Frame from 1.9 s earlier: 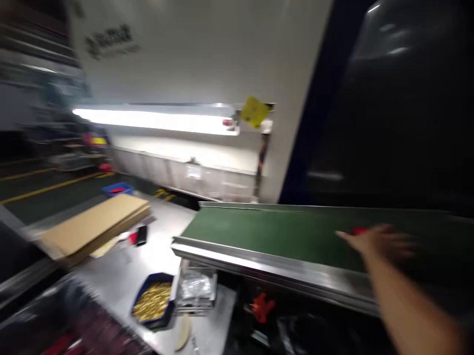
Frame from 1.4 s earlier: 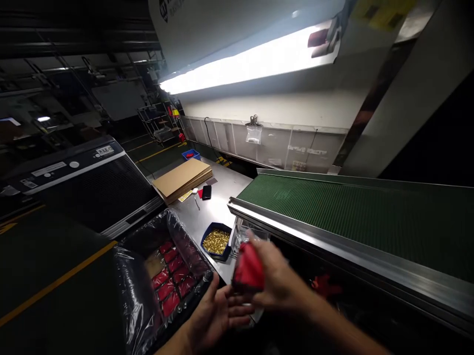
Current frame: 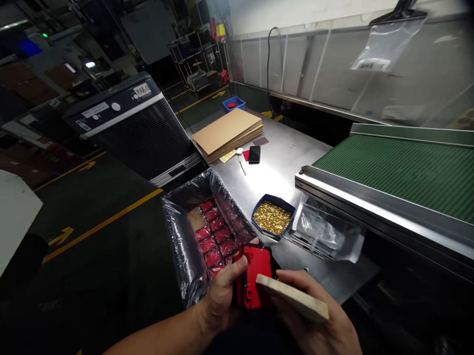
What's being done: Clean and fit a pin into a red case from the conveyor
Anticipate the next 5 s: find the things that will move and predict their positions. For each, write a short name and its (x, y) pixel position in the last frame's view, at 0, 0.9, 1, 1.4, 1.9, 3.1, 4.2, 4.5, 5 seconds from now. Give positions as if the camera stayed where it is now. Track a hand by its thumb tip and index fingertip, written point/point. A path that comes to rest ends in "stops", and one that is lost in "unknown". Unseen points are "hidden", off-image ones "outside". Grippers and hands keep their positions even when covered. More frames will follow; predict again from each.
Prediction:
red and black plastic case: (256, 276) (287, 308) (294, 306) (303, 306) (318, 322) (335, 335) outside outside outside
flat half-round wooden tool: (293, 297) (331, 332) (326, 322) (339, 294) (348, 277) (335, 275) stops
small metal clipper: (311, 277) (311, 277) (311, 277) (311, 277) (311, 277) (311, 271) (317, 289) (318, 295) (317, 326)
left hand: (243, 255)/(259, 251) (269, 274)/(276, 262) (273, 275)/(277, 259) (286, 278)/(284, 254) (278, 273)/(307, 267) (293, 292)/(309, 270) (247, 316)/(258, 333) (253, 316)/(267, 337) (245, 294)/(276, 306)
right hand: (275, 298)/(274, 284) (315, 325)/(312, 314) (323, 325)/(318, 316) unknown

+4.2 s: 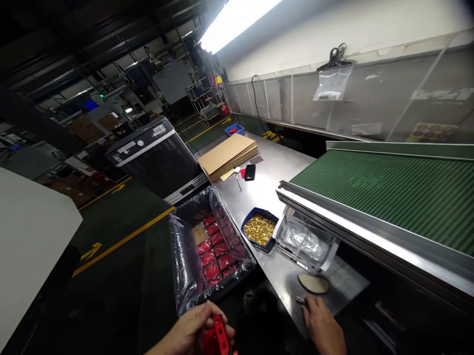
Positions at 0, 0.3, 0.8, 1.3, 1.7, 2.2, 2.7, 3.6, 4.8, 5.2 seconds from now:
red and black plastic case: (217, 339) outside (232, 351) outside outside (231, 349) (236, 350) outside (269, 332) (269, 331)
small metal clipper: (301, 301) (295, 304) (235, 299) (220, 316) (216, 317) (217, 318) (223, 317) (229, 306) hidden (270, 284)
left hand: (212, 304)/(223, 323) (217, 305)/(231, 328) (214, 287)/(242, 302) (216, 286)/(247, 304) (219, 287)/(249, 307) (212, 283)/(244, 294) (216, 284)/(245, 294) (224, 283)/(256, 303) (230, 285)/(247, 289) (265, 351)/(269, 302)
right hand: (304, 303)/(303, 301) (297, 303)/(298, 302) (257, 319)/(255, 300) (236, 335)/(228, 320) (240, 333)/(232, 333) (234, 333)/(231, 330) (239, 338)/(234, 330) (253, 330)/(242, 308) unknown

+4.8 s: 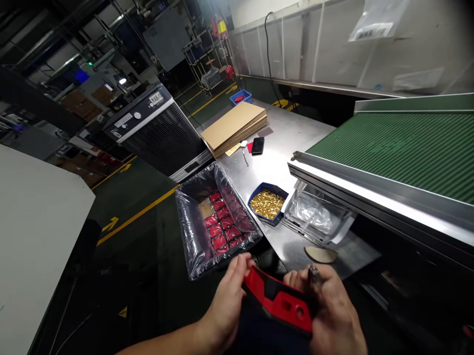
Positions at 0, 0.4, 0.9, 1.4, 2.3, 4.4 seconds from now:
red and black plastic case: (278, 298) (280, 300) (277, 304) (288, 292) (253, 301) (350, 273)
small metal clipper: hidden (311, 267) (293, 263) (327, 270) (303, 248) (376, 270)
orange-red handheld torch: hidden outside outside outside outside (459, 319)
left hand: (238, 256)/(254, 259) (278, 320)/(282, 274) (291, 342)/(272, 292) (276, 332)/(267, 296) (251, 302)/(258, 277) (381, 277)/(351, 245)

